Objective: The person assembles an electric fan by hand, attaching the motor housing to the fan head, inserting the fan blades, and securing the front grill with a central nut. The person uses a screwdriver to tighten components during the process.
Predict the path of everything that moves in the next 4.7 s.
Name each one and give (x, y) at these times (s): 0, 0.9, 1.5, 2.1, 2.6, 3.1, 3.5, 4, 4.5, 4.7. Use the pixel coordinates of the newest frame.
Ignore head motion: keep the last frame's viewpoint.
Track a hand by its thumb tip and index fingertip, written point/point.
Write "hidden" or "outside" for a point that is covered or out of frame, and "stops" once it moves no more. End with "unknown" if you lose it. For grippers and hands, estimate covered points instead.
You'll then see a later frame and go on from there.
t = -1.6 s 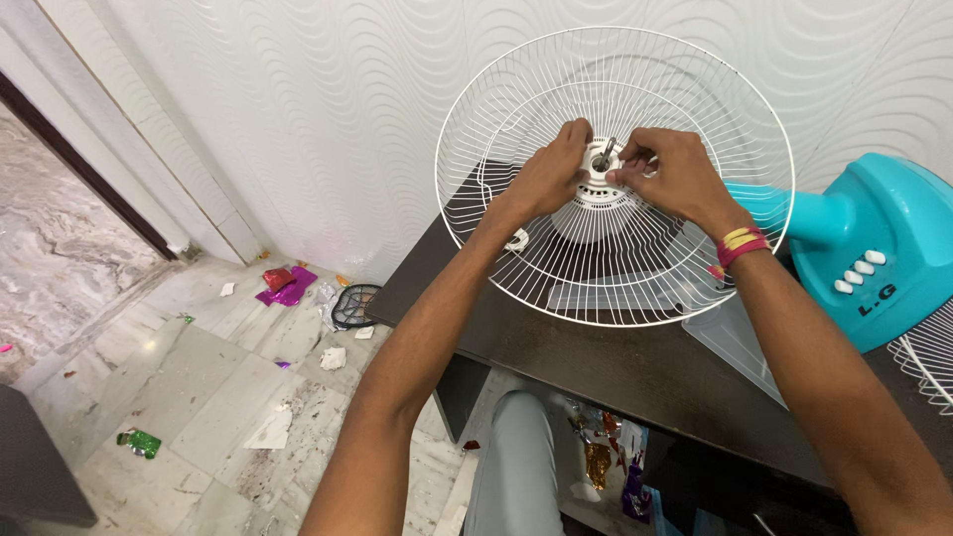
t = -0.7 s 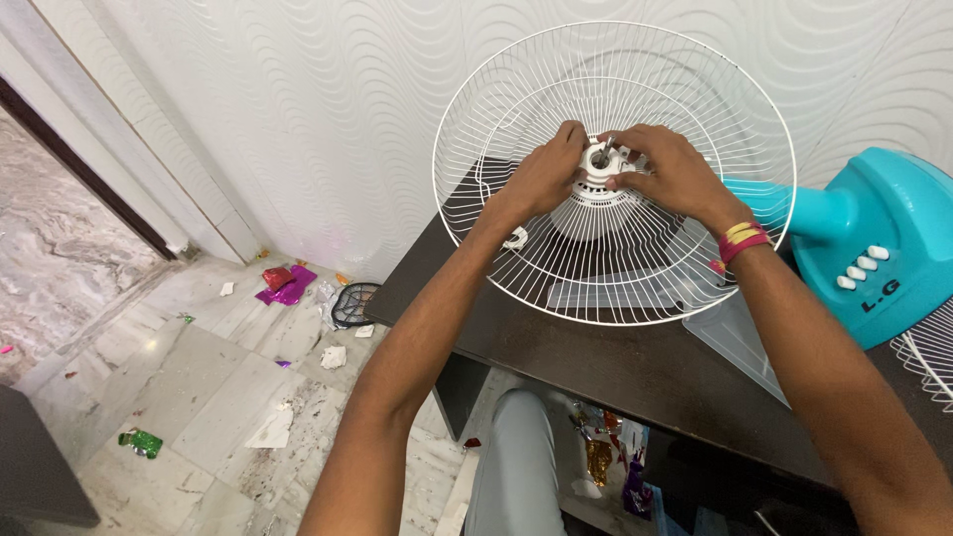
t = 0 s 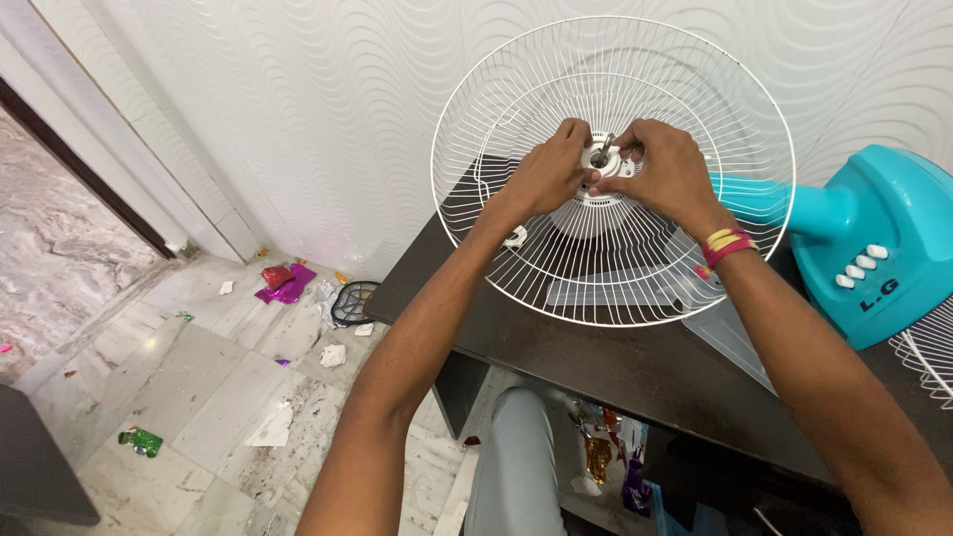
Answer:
left hand: (601, 177)/(585, 145) (580, 173)/(591, 135) (593, 183)/(585, 130) (582, 204)/(583, 134) (585, 211)/(584, 110) (574, 174)/(583, 108) (577, 191)/(572, 148) (573, 189)/(571, 151) (585, 205)/(590, 125) (589, 197)/(580, 127)
right hand: (593, 195)/(621, 154) (603, 199)/(632, 179) (625, 156)/(644, 131) (622, 144)/(616, 122) (654, 116)/(643, 130) (639, 157)/(632, 146) (638, 164)/(631, 137) (637, 175)/(615, 141) (611, 181)/(615, 172) (610, 181)/(610, 144)

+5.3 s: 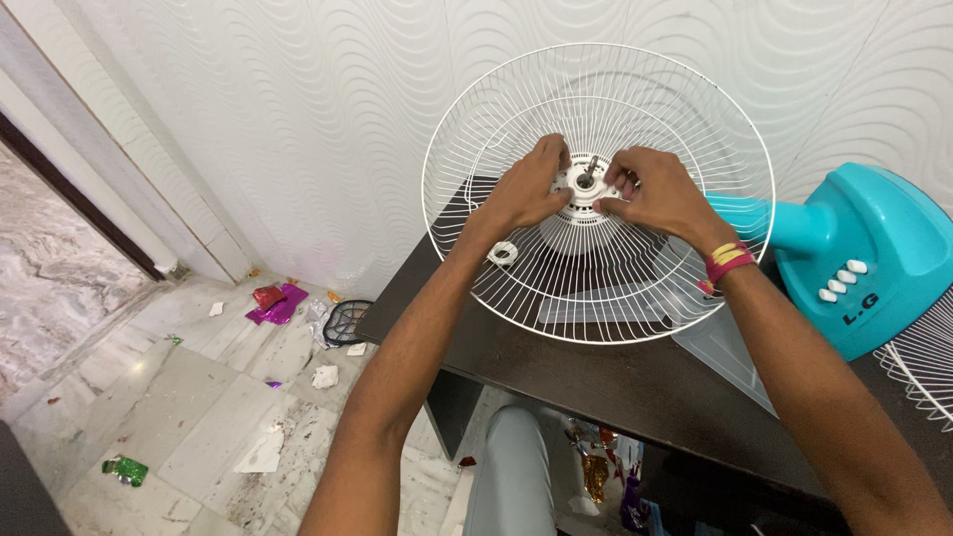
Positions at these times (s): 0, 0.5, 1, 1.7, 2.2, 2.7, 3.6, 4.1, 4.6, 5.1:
white plastic lock nut: (585, 183) (583, 186) (585, 185) (586, 184) (588, 189) (585, 200) (581, 202) (587, 203) stops
left hand: (564, 199)/(559, 171) (570, 228)/(570, 156) (573, 206)/(570, 168) (566, 198)/(569, 166) (569, 199)/(563, 173) (585, 198)/(574, 182) (552, 218)/(554, 194) (578, 238)/(562, 199) (581, 228)/(562, 197) (581, 220)/(576, 189)
right hand: (598, 209)/(610, 190) (607, 218)/(592, 159) (607, 219)/(596, 175) (603, 197)/(584, 166) (580, 211)/(608, 181) (575, 221)/(579, 179) (556, 199)/(595, 190) (598, 228)/(614, 192) (597, 239)/(605, 192) (598, 235)/(613, 205)

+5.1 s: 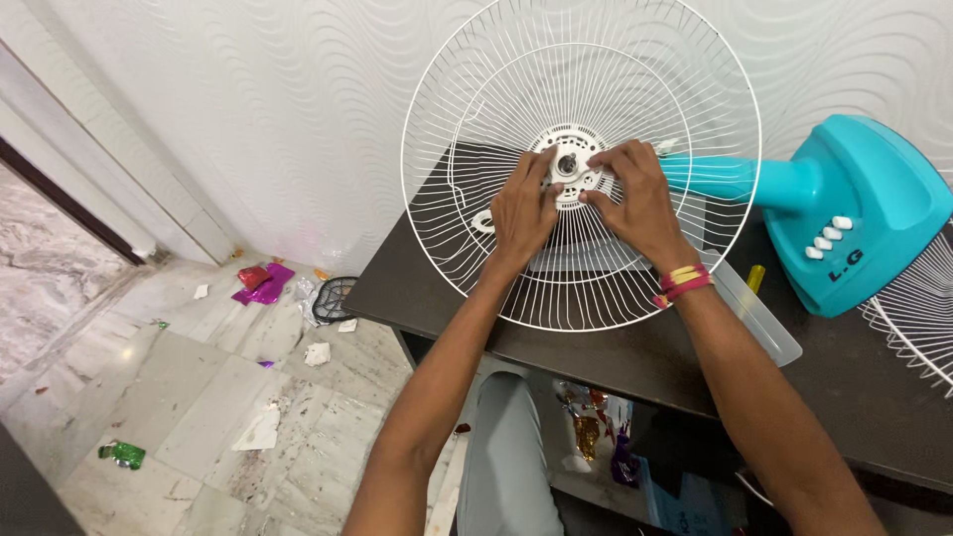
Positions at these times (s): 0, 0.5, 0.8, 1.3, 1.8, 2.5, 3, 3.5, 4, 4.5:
left hand: (560, 185)/(553, 152) (544, 183)/(557, 149) (540, 186)/(557, 148) (539, 186)/(553, 151) (554, 193)/(551, 158) stops
right hand: (577, 199)/(591, 166) (575, 207)/(588, 174) (578, 210)/(569, 147) (579, 210)/(563, 145) (578, 202)/(569, 147) (582, 183)/(573, 141) (559, 194)/(586, 161) (572, 250)/(585, 210) outside/(765, 503) outside

